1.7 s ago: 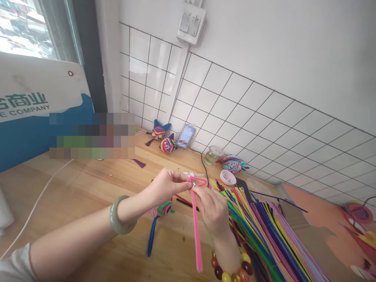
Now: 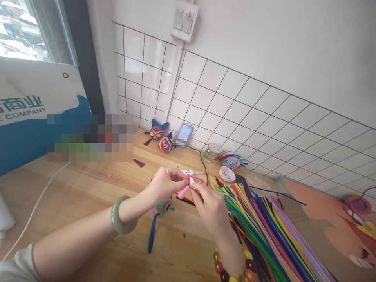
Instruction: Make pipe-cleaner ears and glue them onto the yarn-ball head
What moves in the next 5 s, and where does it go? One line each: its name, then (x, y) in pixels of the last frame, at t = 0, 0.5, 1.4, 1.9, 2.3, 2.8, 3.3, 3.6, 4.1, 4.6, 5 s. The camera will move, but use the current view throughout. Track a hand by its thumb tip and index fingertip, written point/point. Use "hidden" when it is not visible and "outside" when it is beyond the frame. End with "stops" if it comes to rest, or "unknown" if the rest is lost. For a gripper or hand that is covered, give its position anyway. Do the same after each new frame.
pink pipe cleaner bent into a loop: (191, 182) (193, 181) (193, 178) (191, 176) (190, 173) (192, 177) (190, 178) (190, 179) (187, 173) (194, 182) (196, 181)
left hand: (192, 182)/(190, 184) (193, 182)/(193, 185) (197, 186)/(197, 186) (194, 181)/(194, 184) (190, 177)/(192, 180) (193, 180)/(193, 186) (191, 176)/(190, 183) (190, 176)/(189, 183) (186, 170)/(186, 176) (196, 182)/(195, 191) (196, 186)/(195, 188)
right hand: (192, 189)/(188, 188) (193, 188)/(188, 187) (195, 189)/(191, 189) (193, 189)/(190, 188) (194, 183)/(188, 187) (193, 186)/(191, 195) (192, 186)/(191, 196) (192, 187)/(195, 200) (200, 181)/(197, 175) (194, 183)/(194, 191) (196, 182)/(197, 189)

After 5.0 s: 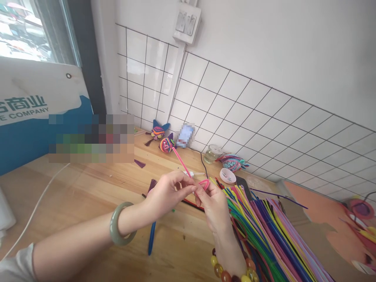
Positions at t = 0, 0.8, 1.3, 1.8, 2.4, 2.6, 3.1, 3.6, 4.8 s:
pink pipe cleaner bent into a loop: (197, 183) (198, 186) (199, 188) (200, 195) (200, 191) (199, 191) (197, 187) stops
left hand: (197, 187)/(196, 189) (200, 197)/(196, 197) (200, 199)/(197, 198) (201, 219)/(193, 217) (201, 193)/(203, 199) (199, 194)/(201, 199) (198, 188)/(199, 196) stops
right hand: (197, 183)/(198, 191) (195, 192)/(198, 199) (198, 192)/(199, 198) (201, 203)/(202, 206) (196, 196)/(202, 201) (194, 196)/(200, 201) (196, 191)/(195, 197) (196, 190)/(193, 194) (198, 191)/(196, 197)

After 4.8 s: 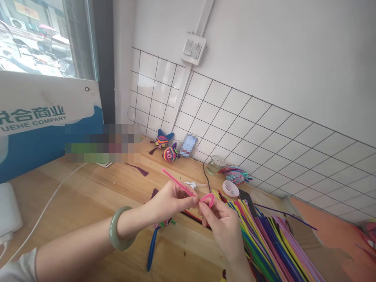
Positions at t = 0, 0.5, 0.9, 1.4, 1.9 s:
pink pipe cleaner bent into a loop: (200, 199) (208, 198) (213, 201) (232, 204) (218, 209)
left hand: (201, 199)/(203, 207) (203, 211)/(204, 207) (206, 217)/(209, 220) outside outside
right hand: (201, 203)/(199, 210) (207, 201)/(206, 210) (212, 204)/(209, 210) (229, 209)/(226, 214) (219, 214)/(215, 220)

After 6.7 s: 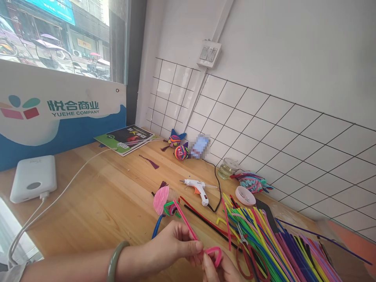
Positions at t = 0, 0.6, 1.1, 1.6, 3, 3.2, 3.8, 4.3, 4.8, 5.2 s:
pink pipe cleaner bent into a loop: (207, 251) (207, 253) (206, 258) (208, 252) (208, 241) (207, 239) (203, 238) stops
left hand: (204, 248)/(206, 258) (204, 249)/(205, 259) (204, 249)/(196, 249) (205, 245)/(200, 253) (204, 241)/(204, 251) (202, 238)/(200, 248) (202, 236)/(199, 244) (201, 237)/(199, 245) (203, 240)/(198, 247) (203, 242)/(198, 247)

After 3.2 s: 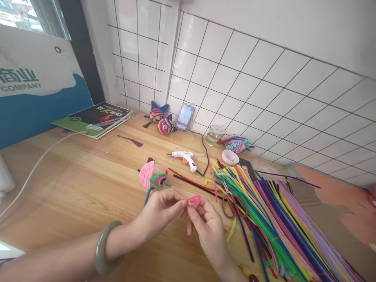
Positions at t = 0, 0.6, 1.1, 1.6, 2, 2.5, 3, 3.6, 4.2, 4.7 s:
pink pipe cleaner bent into a loop: (193, 201) (189, 201) (190, 201) (188, 201) (188, 203) (190, 204) (185, 204) stops
right hand: (190, 205)/(187, 205) (190, 207)/(183, 214) (188, 207)/(184, 212) (188, 209)/(183, 211) (188, 210)/(182, 215) (189, 209)/(187, 216) (196, 213)/(192, 207) (194, 222)/(182, 213) (193, 223)/(182, 212) (193, 219)/(182, 214)

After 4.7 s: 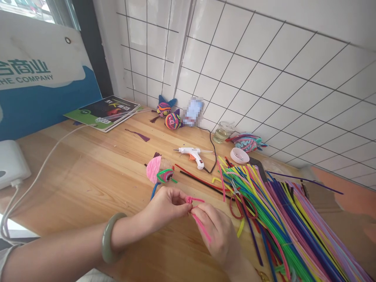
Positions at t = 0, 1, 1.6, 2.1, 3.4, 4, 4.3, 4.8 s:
pink pipe cleaner bent into a loop: (193, 204) (197, 212) (196, 211) (195, 210) (197, 217) (198, 219) stops
left hand: (195, 205)/(193, 209) (197, 217)/(197, 223) (198, 221)/(197, 219) (196, 218)/(195, 220) (201, 223)/(194, 223) stops
right hand: (201, 217)/(189, 212) (201, 206)/(200, 215) (200, 205)/(198, 212) (199, 205)/(198, 213) (209, 202)/(207, 197) (207, 217)/(197, 209) (207, 218)/(196, 212) (203, 217)/(195, 216)

